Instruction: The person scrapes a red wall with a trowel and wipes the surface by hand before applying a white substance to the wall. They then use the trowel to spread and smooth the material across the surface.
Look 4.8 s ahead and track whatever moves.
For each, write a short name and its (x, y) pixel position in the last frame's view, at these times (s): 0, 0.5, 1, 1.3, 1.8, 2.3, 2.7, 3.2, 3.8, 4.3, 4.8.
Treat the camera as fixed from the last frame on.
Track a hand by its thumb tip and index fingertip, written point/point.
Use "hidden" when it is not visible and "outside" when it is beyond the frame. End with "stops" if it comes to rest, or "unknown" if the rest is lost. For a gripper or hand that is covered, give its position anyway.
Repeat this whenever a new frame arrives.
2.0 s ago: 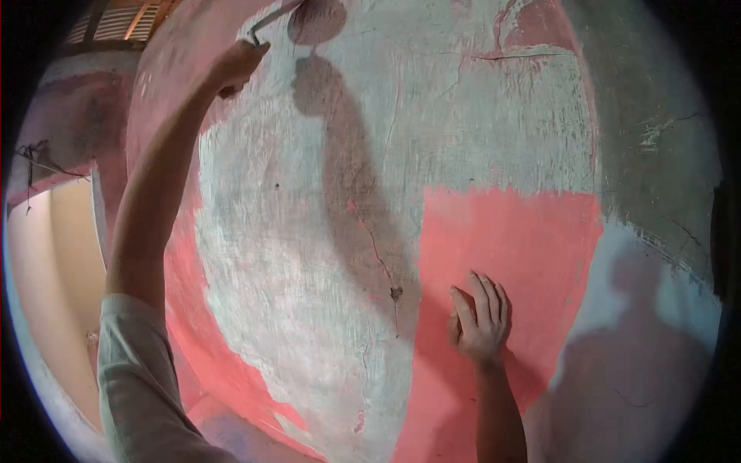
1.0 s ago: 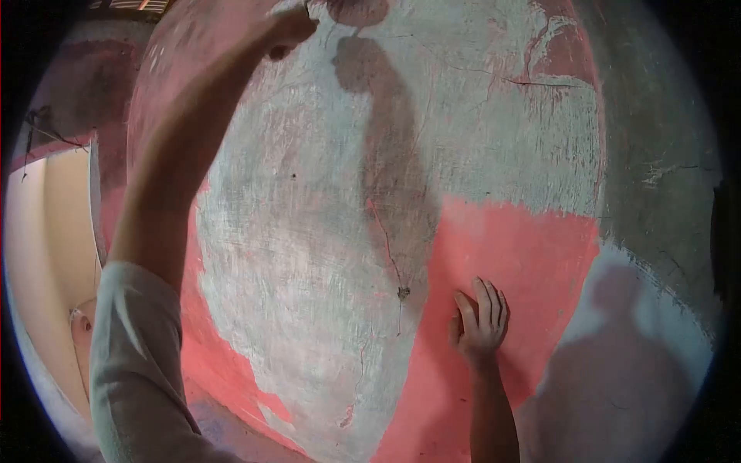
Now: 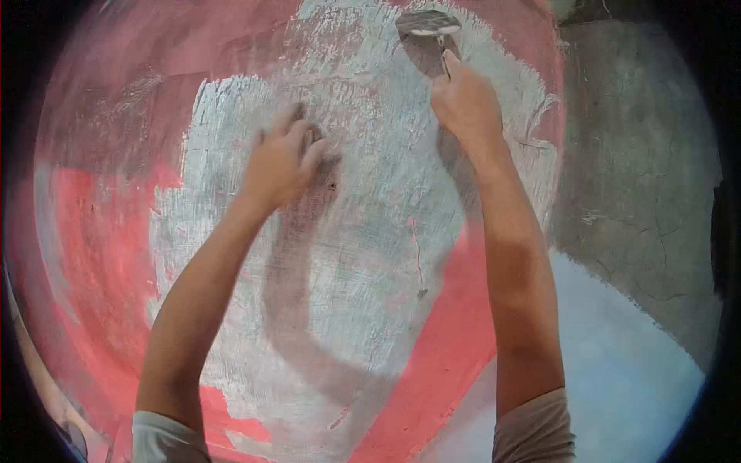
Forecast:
oval metal trowel: (430, 24) (397, 2) (396, 4) (377, 5) (383, 11) outside (395, 8) outside (392, 5) (387, 19) (401, 5)
left hand: (322, 142)/(315, 122) (225, 191)/(224, 157) (223, 194)/(221, 160) stops
right hand: (443, 79)/(448, 62) (416, 28)/(427, 28) (424, 17)/(433, 21) (404, 29)/(415, 39) (404, 40)/(417, 37) (410, 41)/(423, 33) (415, 39)/(426, 32) (409, 42)/(419, 31) (413, 62)/(420, 52) (412, 62)/(420, 51) (427, 46)/(434, 42)

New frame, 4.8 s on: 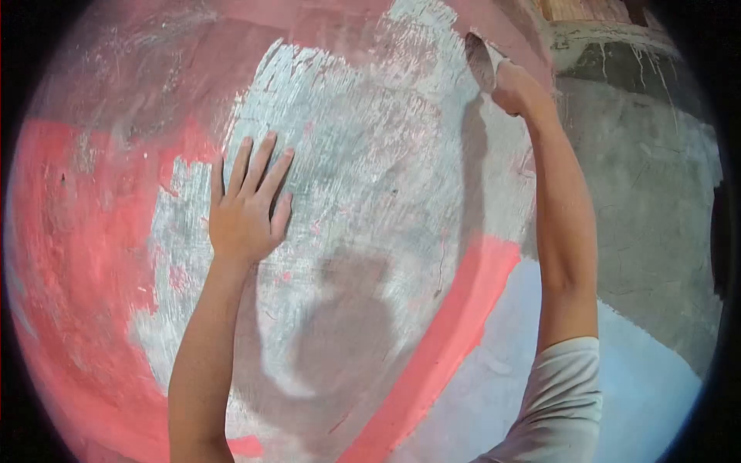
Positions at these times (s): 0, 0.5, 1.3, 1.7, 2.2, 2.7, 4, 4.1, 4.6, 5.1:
oval metal trowel: (490, 51) (481, 53) (480, 46) (479, 61) (490, 48) (489, 39) (478, 45) (478, 47) (477, 64) (475, 42)
right hand: (501, 94)/(501, 90) (487, 103)/(489, 96) (487, 101)/(488, 94) (491, 114)/(492, 109) (503, 95)/(500, 91) (494, 75)/(492, 70) (480, 108)/(481, 112) (481, 108)/(481, 110) (480, 124)/(480, 124) (478, 108)/(479, 111)

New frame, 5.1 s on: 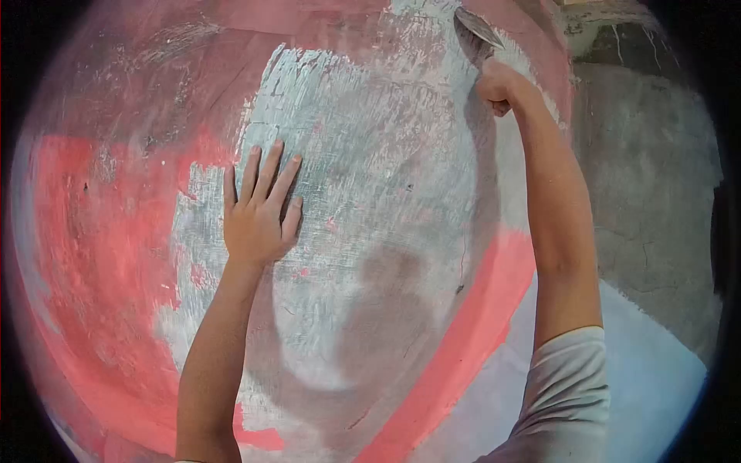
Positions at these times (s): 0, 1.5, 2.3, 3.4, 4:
oval metal trowel: (479, 29) (468, 37) (479, 41) (493, 75) (493, 58)
left hand: (294, 198)/(294, 155) (292, 201)/(293, 157) (290, 214)/(288, 172) unknown
right hand: (490, 97)/(491, 100) (473, 101)/(476, 105) (498, 103)/(495, 108) (498, 137)/(501, 142) (500, 131)/(503, 132)

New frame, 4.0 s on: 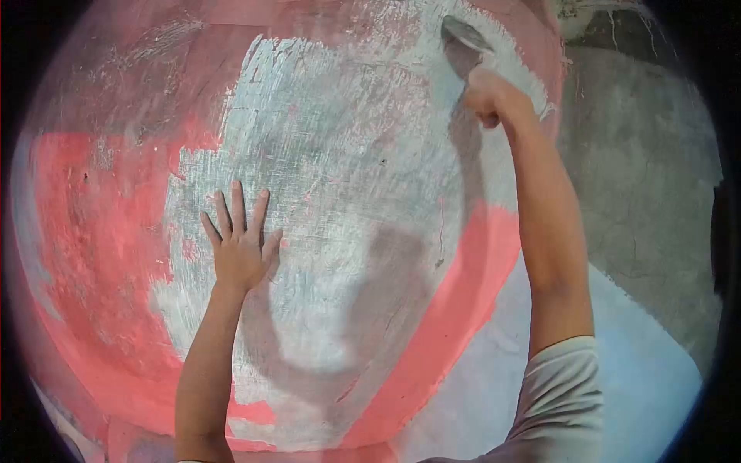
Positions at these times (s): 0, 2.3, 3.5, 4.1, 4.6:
oval metal trowel: (468, 37) hidden (468, 378) (473, 378) (468, 382)

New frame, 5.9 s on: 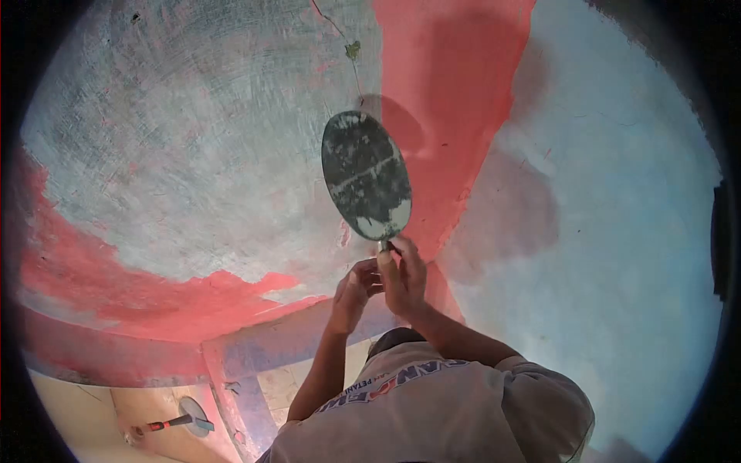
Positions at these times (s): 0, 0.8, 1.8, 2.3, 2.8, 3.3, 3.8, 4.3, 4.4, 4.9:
oval metal trowel: (367, 179) (391, 159) (391, 159) (391, 167) (391, 150) (392, 142) (395, 160) (394, 166) (393, 154) (393, 158)
left hand: (352, 269)/(376, 265) (401, 204)/(414, 215) (404, 206)/(414, 223) (398, 210)/(415, 224) (402, 201)/(413, 215) (404, 202)/(415, 215) (404, 208)/(417, 222) (401, 209)/(414, 223) (401, 201)/(414, 219) (411, 218)/(409, 211)
right hand: (384, 254)/(386, 240) (399, 168)/(401, 143) (398, 175)/(422, 129) (399, 184)/(417, 140) (399, 168)/(418, 127) (400, 162)/(422, 121) (402, 176)/(423, 137) (400, 177)/(420, 140) (399, 170)/(419, 132) (377, 178)/(379, 139)

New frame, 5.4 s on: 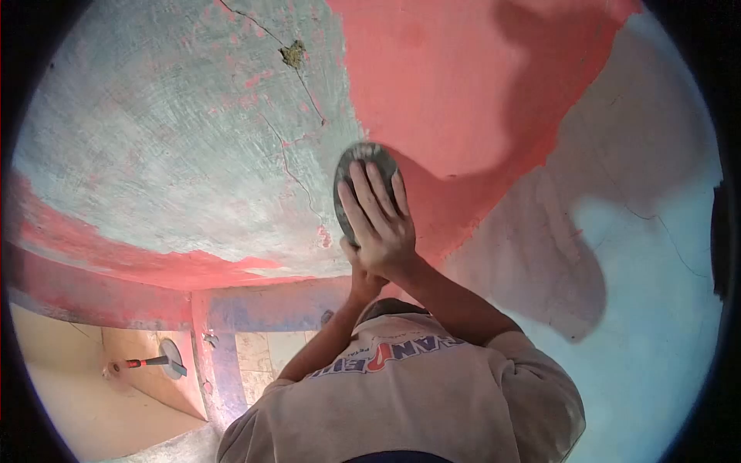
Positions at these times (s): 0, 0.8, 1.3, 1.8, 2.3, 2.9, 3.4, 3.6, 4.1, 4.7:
oval metal trowel: (367, 199) (364, 194) (365, 195) (363, 171) (361, 159) (363, 199) (360, 167) (364, 167) (366, 199) (355, 153)
left hand: (382, 258)/(377, 238) (377, 253)/(382, 243) (376, 253)/(381, 243) (378, 245)/(382, 244) (382, 245)/(382, 242) (381, 258)/(384, 251) (376, 239)/(380, 236) (377, 243)/(386, 250) (378, 256)/(386, 274) (356, 230)/(372, 216)
right hand: (349, 232)/(344, 183) (346, 232)/(334, 183) (347, 233)/(336, 183) (346, 223)/(331, 166) (341, 216)/(323, 155) (348, 236)/(333, 185) (342, 221)/(323, 160) (347, 218)/(326, 156) (346, 239)/(333, 193) (332, 214)/(309, 155)

